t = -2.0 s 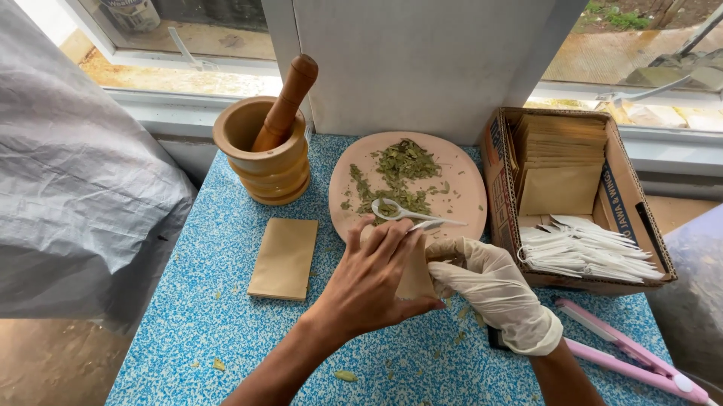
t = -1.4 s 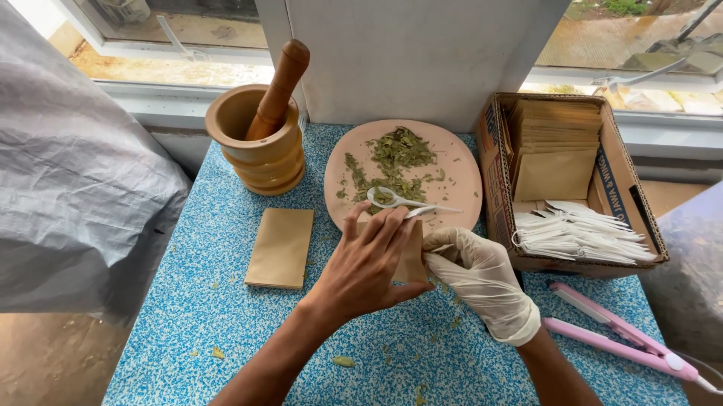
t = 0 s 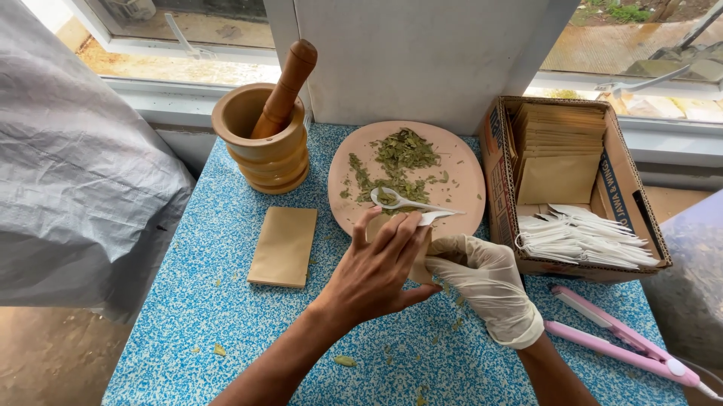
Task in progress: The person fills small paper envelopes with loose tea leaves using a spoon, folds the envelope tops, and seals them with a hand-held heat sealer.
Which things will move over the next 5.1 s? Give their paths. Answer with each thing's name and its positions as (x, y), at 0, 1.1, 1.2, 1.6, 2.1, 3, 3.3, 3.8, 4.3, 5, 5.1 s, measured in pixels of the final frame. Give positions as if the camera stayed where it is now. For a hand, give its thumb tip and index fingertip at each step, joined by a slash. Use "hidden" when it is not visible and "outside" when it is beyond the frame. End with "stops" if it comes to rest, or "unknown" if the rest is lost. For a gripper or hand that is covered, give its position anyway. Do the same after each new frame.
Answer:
white filled tea bag: (421, 222) (419, 221) (416, 217) (395, 210) (391, 211) (398, 218) (399, 219) (391, 215) stops
left hand: (438, 282)/(425, 227) (427, 284)/(416, 221) (423, 285)/(412, 216) (399, 274)/(395, 215) (394, 273)/(390, 217) (395, 286)/(395, 222) (389, 293)/(394, 225) (404, 286)/(393, 223) (407, 283)/(393, 222) (402, 281)/(393, 222) (399, 280)/(393, 222)
right hand: (416, 258)/(419, 246) (432, 262)/(428, 249) (435, 260)/(432, 248) (443, 256)/(439, 242) (441, 253)/(438, 243) (447, 280)/(433, 277) (443, 322)/(423, 271) (416, 251)/(407, 252) (435, 257)/(438, 263) (418, 264)/(414, 272) (421, 266)/(418, 275)

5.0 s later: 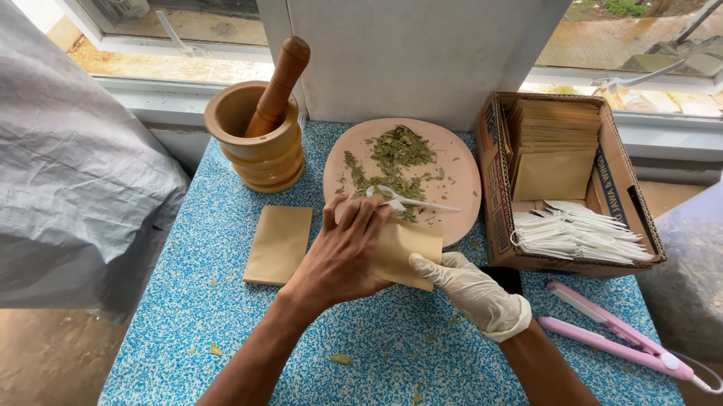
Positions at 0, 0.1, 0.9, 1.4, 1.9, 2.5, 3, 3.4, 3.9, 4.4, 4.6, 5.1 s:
brown paper envelope: (394, 250) (393, 250) (393, 248) (391, 248) (390, 248) (382, 240) (385, 245) (380, 254) (378, 254) (369, 244) (392, 268) (380, 254)
white filled tea bag: (389, 209) (388, 208) (394, 208) (396, 212) (396, 213) (389, 204) (394, 210) (408, 220) (404, 223) (398, 211) (421, 238) (445, 213)
left hand: (399, 277)/(390, 217) (396, 275)/(390, 217) (396, 278)/(397, 217) (400, 277)/(397, 219) (401, 277)/(395, 219) (396, 271)/(387, 214) (402, 278)/(392, 217) (419, 291)/(406, 225) (413, 286)/(404, 232) (407, 274)/(395, 221) (419, 304)/(421, 247) (410, 281)/(406, 227)
right hand: (415, 259)/(412, 267) (418, 261)/(415, 270) (393, 265)/(386, 249) (394, 269)/(394, 243) (390, 305)/(387, 266) (424, 232)/(405, 232) (421, 258)/(411, 247) (399, 268)/(399, 246) (398, 268)/(394, 251) (424, 234)/(434, 216) (414, 248)/(421, 218) (431, 229)/(441, 220)

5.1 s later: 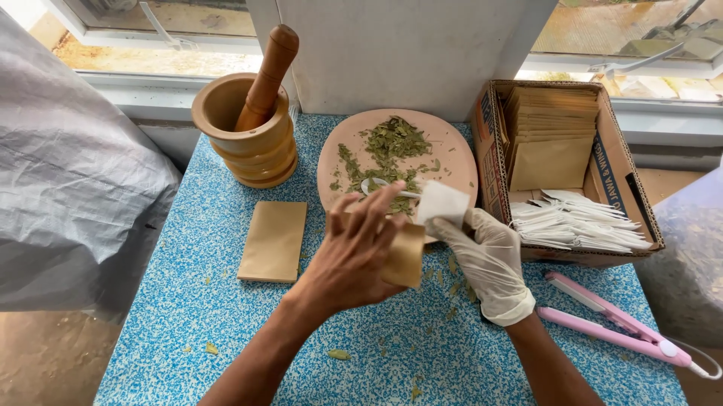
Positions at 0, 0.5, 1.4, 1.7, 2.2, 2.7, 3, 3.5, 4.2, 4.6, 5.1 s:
brown paper envelope: (376, 250) (359, 237) (368, 244) (366, 242) (368, 244) (369, 244) (363, 240) (361, 236) (362, 239) (370, 240) (371, 243)
white filled tea bag: (442, 208) (441, 214) (440, 218) (437, 220) (438, 219) (437, 219) (434, 217) (431, 220) (426, 232) (429, 241) (430, 245)
left hand: (408, 277)/(402, 222) (397, 260)/(383, 207) (408, 261)/(386, 212) (405, 263)/(383, 212) (405, 265)/(386, 216) (407, 263)/(384, 214) (403, 253)/(379, 208) (402, 247)/(377, 202) (393, 249)/(388, 209) (401, 253)/(399, 215) (400, 258)/(400, 215)
right hand: (428, 224)/(438, 214) (427, 219)/(437, 205) (410, 216)/(425, 210) (419, 226)/(427, 226) (422, 231)/(421, 238) (421, 230)/(420, 231) (423, 230)/(422, 227) (411, 241)/(421, 252) (413, 240)/(425, 216) (415, 247)/(431, 235) (420, 249)/(433, 238)

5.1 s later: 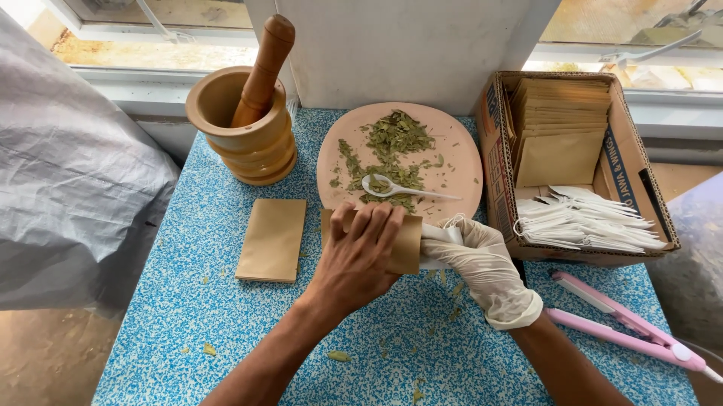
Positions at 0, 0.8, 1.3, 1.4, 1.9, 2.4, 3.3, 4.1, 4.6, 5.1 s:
right hand: (422, 247)/(434, 236) (412, 244)/(424, 229) (419, 231)/(430, 216) (429, 226)/(444, 195) (439, 219)/(439, 210) (445, 213)/(441, 214) (447, 221)/(432, 226) (426, 233)/(430, 228) (420, 236)/(426, 229) (424, 237)/(430, 222)

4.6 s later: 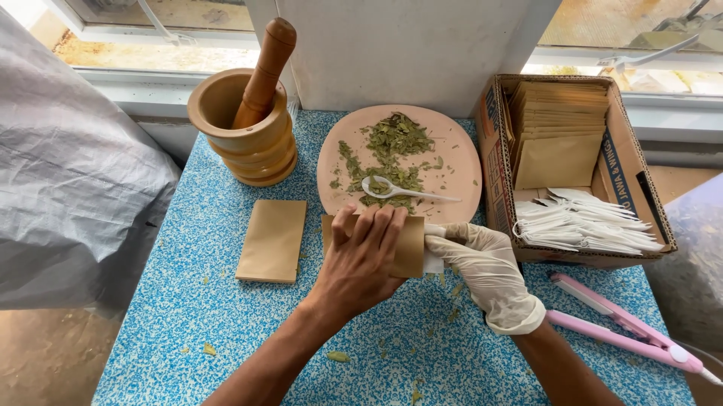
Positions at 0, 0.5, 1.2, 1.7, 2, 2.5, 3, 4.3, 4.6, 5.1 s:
brown paper envelope: (373, 246) (374, 245) (377, 247) (377, 247) (379, 251) (382, 254) (383, 255) (377, 246) (377, 246) (390, 266)
left hand: (407, 262)/(401, 213) (410, 259)/(401, 212) (412, 259)/(405, 213) (412, 263)/(403, 212) (415, 268)/(407, 216) (420, 269)/(415, 220) (418, 271)/(415, 222) (417, 271)/(400, 213) (416, 277)/(405, 216) (412, 306)/(425, 245)
right hand: (420, 239)/(426, 232) (423, 240)/(430, 225) (421, 241)/(425, 226) (412, 246)/(415, 231) (412, 246)/(416, 232) (413, 250)/(420, 236) (416, 254)/(419, 247) (435, 245)/(435, 230) (426, 275)/(443, 276) (434, 298)/(437, 292)

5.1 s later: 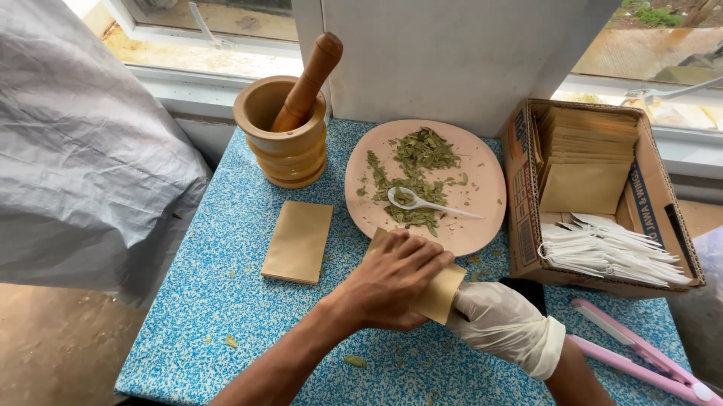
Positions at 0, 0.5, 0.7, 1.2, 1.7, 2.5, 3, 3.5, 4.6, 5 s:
brown paper envelope: (411, 276) (410, 271) (414, 278) (412, 274) (384, 244) (406, 269) (407, 273) (406, 271) (406, 273) (387, 248)
left hand: (432, 318)/(449, 258) (434, 313)/(452, 256) (436, 319)/(454, 265) (443, 324)/(461, 250) (420, 282)/(426, 219) (429, 314)/(452, 252) (433, 315)/(453, 254) (446, 320)/(454, 254) (449, 334)/(458, 255) (424, 279)/(430, 224)
right hand: (452, 312)/(455, 307) (449, 310)/(455, 309) (447, 308)/(453, 307) (448, 307)/(462, 313) (435, 296)/(432, 256) (417, 347)/(435, 301) (414, 349)/(432, 300) (417, 325)/(430, 296) (418, 327)/(433, 303) (443, 286)/(442, 270)

